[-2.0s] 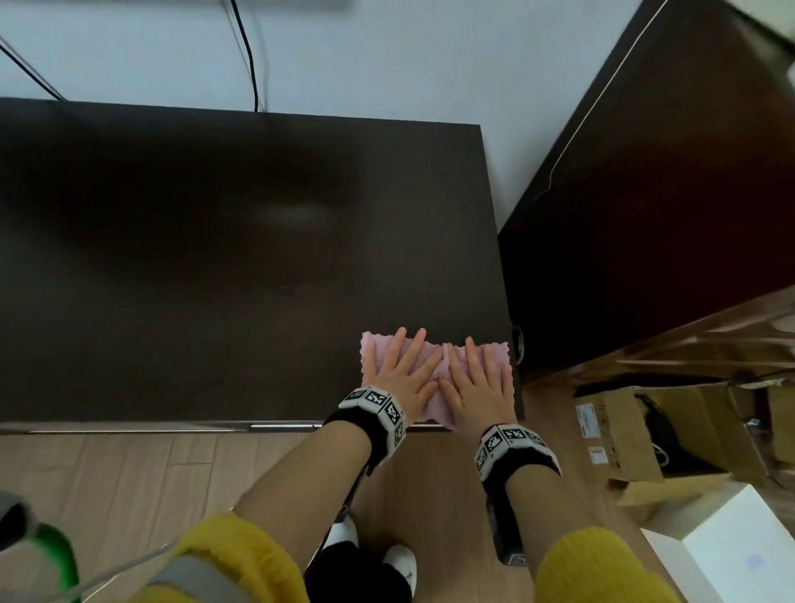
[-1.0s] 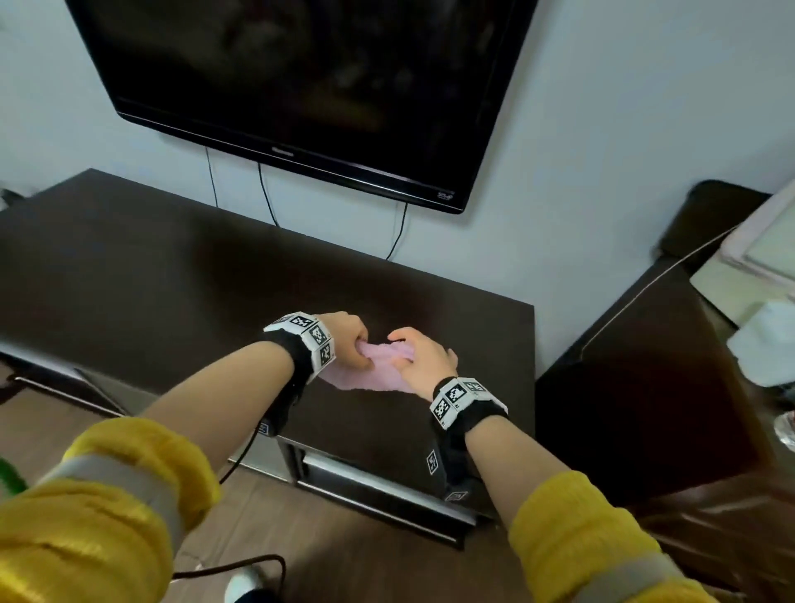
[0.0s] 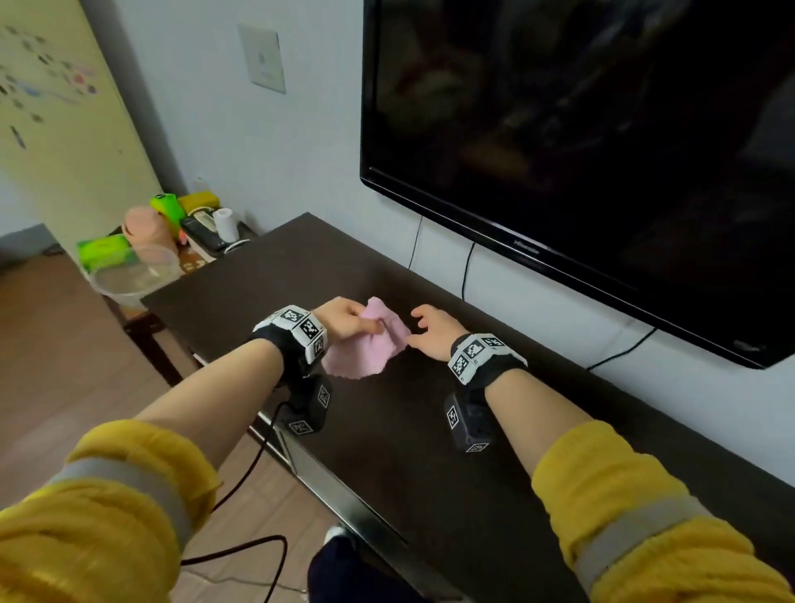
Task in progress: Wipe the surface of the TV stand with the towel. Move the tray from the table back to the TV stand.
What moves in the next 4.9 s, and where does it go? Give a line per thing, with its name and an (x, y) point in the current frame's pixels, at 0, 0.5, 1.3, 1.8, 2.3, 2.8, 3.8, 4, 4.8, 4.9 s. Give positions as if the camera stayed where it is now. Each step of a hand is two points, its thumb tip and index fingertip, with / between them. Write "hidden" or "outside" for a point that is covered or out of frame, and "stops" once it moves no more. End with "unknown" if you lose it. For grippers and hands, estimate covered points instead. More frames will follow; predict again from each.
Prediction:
pink towel: (370, 342) (304, 280) (267, 269) (266, 300) (267, 343) stops
left hand: (383, 325)/(373, 337) (305, 247)/(297, 257) (238, 214)/(237, 220) (232, 253)/(226, 255) (215, 248)/(204, 250) (176, 215)/(169, 220) (167, 192)/(167, 196) (181, 197)/(181, 199) (195, 208)/(196, 207) (195, 210)/(197, 208)
right hand: (403, 336)/(412, 313) (326, 273)/(326, 279) (248, 227)/(260, 236) (254, 260)/(255, 259) (265, 277)/(278, 279) (227, 239)/(231, 246) (220, 220)/(232, 228) (226, 225)/(235, 233) (232, 246)/(249, 249) (233, 246)/(249, 247)

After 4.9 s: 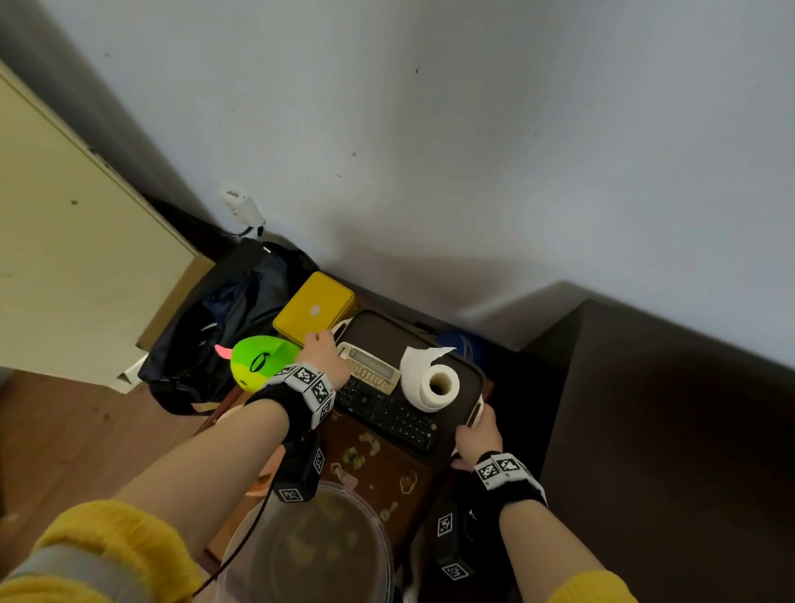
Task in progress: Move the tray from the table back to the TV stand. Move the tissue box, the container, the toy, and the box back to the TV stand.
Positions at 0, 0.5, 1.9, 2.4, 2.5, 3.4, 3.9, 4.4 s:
brown and white tray holding remotes and a paper roll: (404, 388) (418, 407) (611, 368) (663, 384) (657, 379) (675, 363) stops
left hand: (338, 357)/(327, 339) (337, 360)/(326, 352) (563, 313)/(527, 306) (640, 339)/(616, 346) (645, 330)/(623, 341) (598, 358)/(565, 307) (320, 419)/(317, 385) (193, 470)/(186, 443)
right hand: (459, 431)/(472, 401) (485, 442)/(492, 414) outside/(787, 407) outside outside outside (489, 501)/(517, 467) (252, 501)/(281, 426)

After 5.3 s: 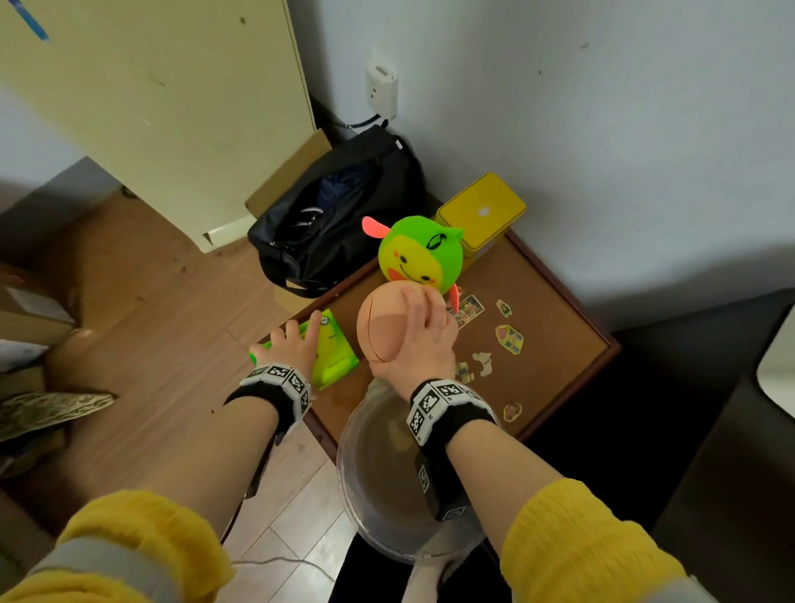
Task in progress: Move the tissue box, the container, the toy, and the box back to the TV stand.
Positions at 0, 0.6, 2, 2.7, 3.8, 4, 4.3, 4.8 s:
green tissue pack: (313, 352) (344, 332) outside outside outside outside outside outside
peach round-lidded container: (397, 323) (466, 273) outside outside outside outside outside outside
left hand: (316, 395)/(313, 311) (342, 403)/(357, 266) outside outside outside outside outside outside
right hand: (373, 364)/(406, 290) (424, 348)/(480, 218) outside outside outside outside outside outside

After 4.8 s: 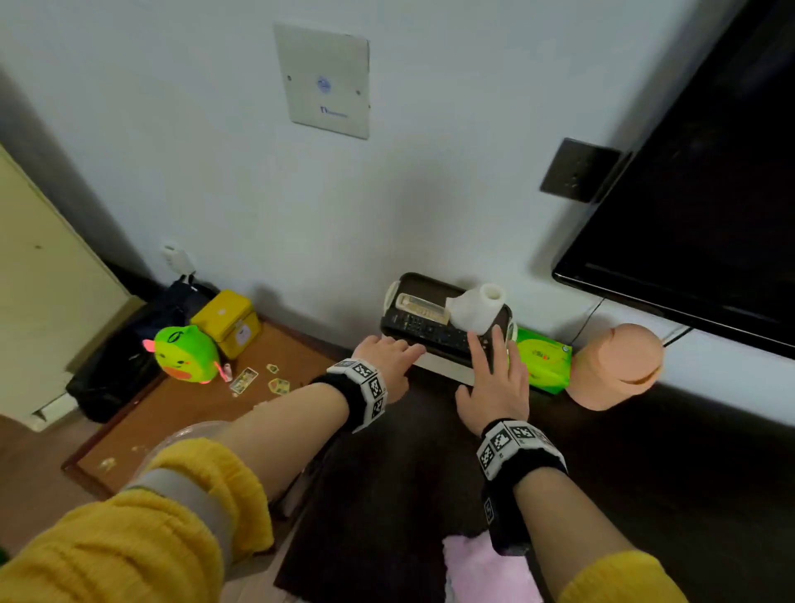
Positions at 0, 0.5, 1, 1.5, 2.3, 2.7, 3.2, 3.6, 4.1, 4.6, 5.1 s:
green avocado plush toy: (186, 353) (186, 353) (186, 353) (187, 358) (267, 379) (277, 370) (345, 354) (445, 400) (576, 466) (726, 424) (680, 377)
yellow tin box: (227, 322) (227, 322) (227, 322) (227, 322) (235, 317) (238, 329) (259, 311) (344, 373) (470, 430) (612, 455) (641, 450)
left hand: (411, 371)/(427, 340) (218, 364)/(209, 345) (119, 360)/(123, 350) (119, 345)/(126, 334) (237, 336)/(216, 298) (235, 348)/(223, 304) (255, 324)/(244, 259) (332, 393)/(367, 325) (475, 451)/(511, 392) (642, 468)/(643, 405) (663, 457)/(665, 401)
right hand: (462, 383)/(476, 326) (306, 369)/(303, 320) (197, 358)/(217, 321) (166, 365)/(178, 327) (249, 370)/(270, 347) (261, 361)/(289, 339) (336, 346)/(360, 314) (440, 398)/(461, 362) (580, 464)/(602, 429) (749, 429)/(740, 395) (705, 369)/(691, 340)

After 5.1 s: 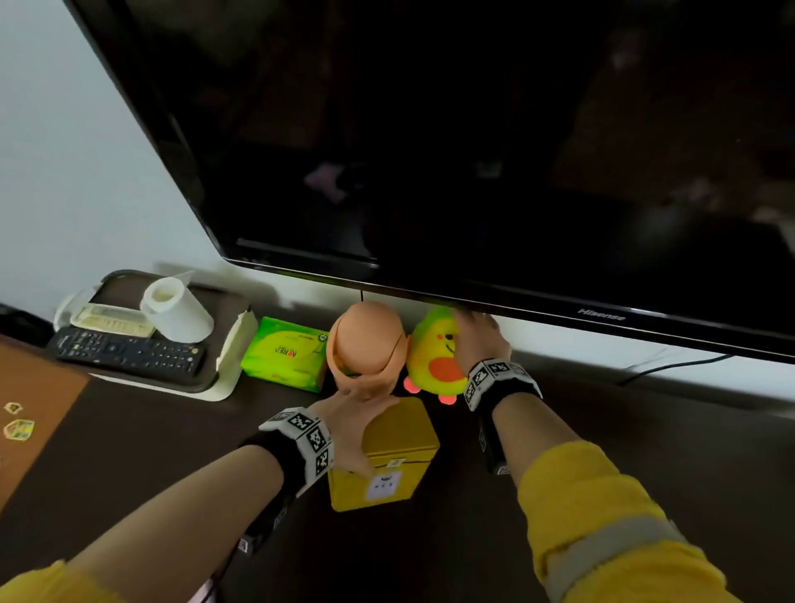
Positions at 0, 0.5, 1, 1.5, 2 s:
yellow tin box: (384, 454) (400, 439) (402, 435) (400, 441) (425, 466)
left hand: (369, 474)/(400, 393) (387, 466)/(410, 384) (387, 466)/(408, 383) (389, 473)/(413, 385) (417, 503)/(455, 392)
right hand: (464, 341)/(454, 306) (430, 369)/(472, 314) (431, 359)/(483, 320) (450, 365)/(490, 327) (436, 496)/(442, 400)

